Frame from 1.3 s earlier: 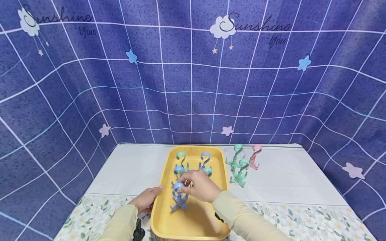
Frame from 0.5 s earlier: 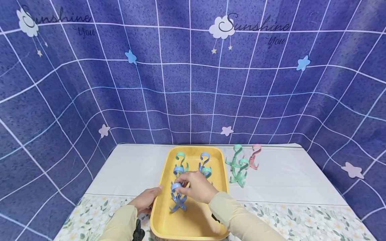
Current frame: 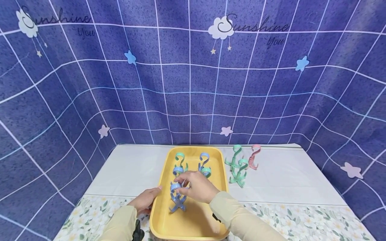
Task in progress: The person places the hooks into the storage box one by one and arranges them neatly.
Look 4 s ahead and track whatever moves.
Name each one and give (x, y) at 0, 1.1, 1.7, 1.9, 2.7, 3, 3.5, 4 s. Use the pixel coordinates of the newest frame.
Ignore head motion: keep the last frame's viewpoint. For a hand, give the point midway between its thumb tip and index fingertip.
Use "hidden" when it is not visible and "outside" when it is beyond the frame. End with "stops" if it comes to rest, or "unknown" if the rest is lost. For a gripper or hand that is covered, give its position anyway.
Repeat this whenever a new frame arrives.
right hand: (172, 186) (188, 176) (204, 168) (209, 166) (228, 159) (236, 157) (243, 157) (243, 160)

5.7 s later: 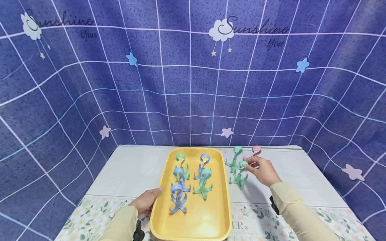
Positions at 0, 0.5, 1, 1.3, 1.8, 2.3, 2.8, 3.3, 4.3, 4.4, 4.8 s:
green plastic claw hook: (239, 175) (241, 175) (242, 173) (241, 172) (237, 172) (230, 175) (220, 181) (206, 187) (182, 206) (181, 208) (179, 214)
right hand: (240, 164) (242, 163) (241, 161) (241, 160) (237, 159) (229, 161) (219, 167) (205, 173) (177, 195) (177, 197) (175, 203)

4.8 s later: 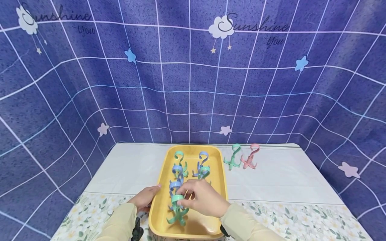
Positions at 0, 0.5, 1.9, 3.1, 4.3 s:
right hand: (174, 200) (173, 205) (172, 208) (185, 193) (220, 172)

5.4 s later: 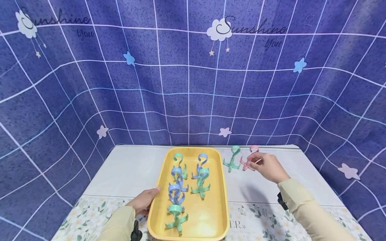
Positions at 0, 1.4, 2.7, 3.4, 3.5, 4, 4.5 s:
pink plastic claw hook: (249, 159) (249, 159) (251, 160) (252, 161) (253, 161) (254, 162) (246, 170)
right hand: (243, 162) (253, 146) (254, 148) (253, 149) (254, 149) (256, 150) (248, 157)

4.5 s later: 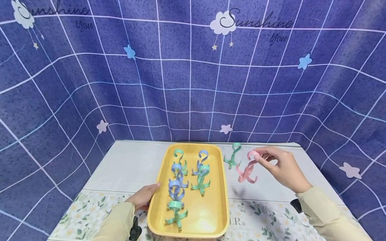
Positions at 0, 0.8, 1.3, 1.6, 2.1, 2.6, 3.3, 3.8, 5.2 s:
pink plastic claw hook: (248, 168) (226, 182) (211, 191) (208, 195) (205, 197) stops
right hand: (250, 155) (227, 169) (212, 178) (207, 182) (204, 186) (201, 188) (203, 187) (213, 180) (235, 146)

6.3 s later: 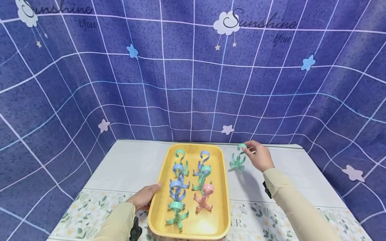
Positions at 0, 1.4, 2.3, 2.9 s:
green plastic claw hook: (239, 158) (223, 205) (209, 217) (208, 219)
right hand: (240, 146) (224, 191) (208, 206) (206, 209)

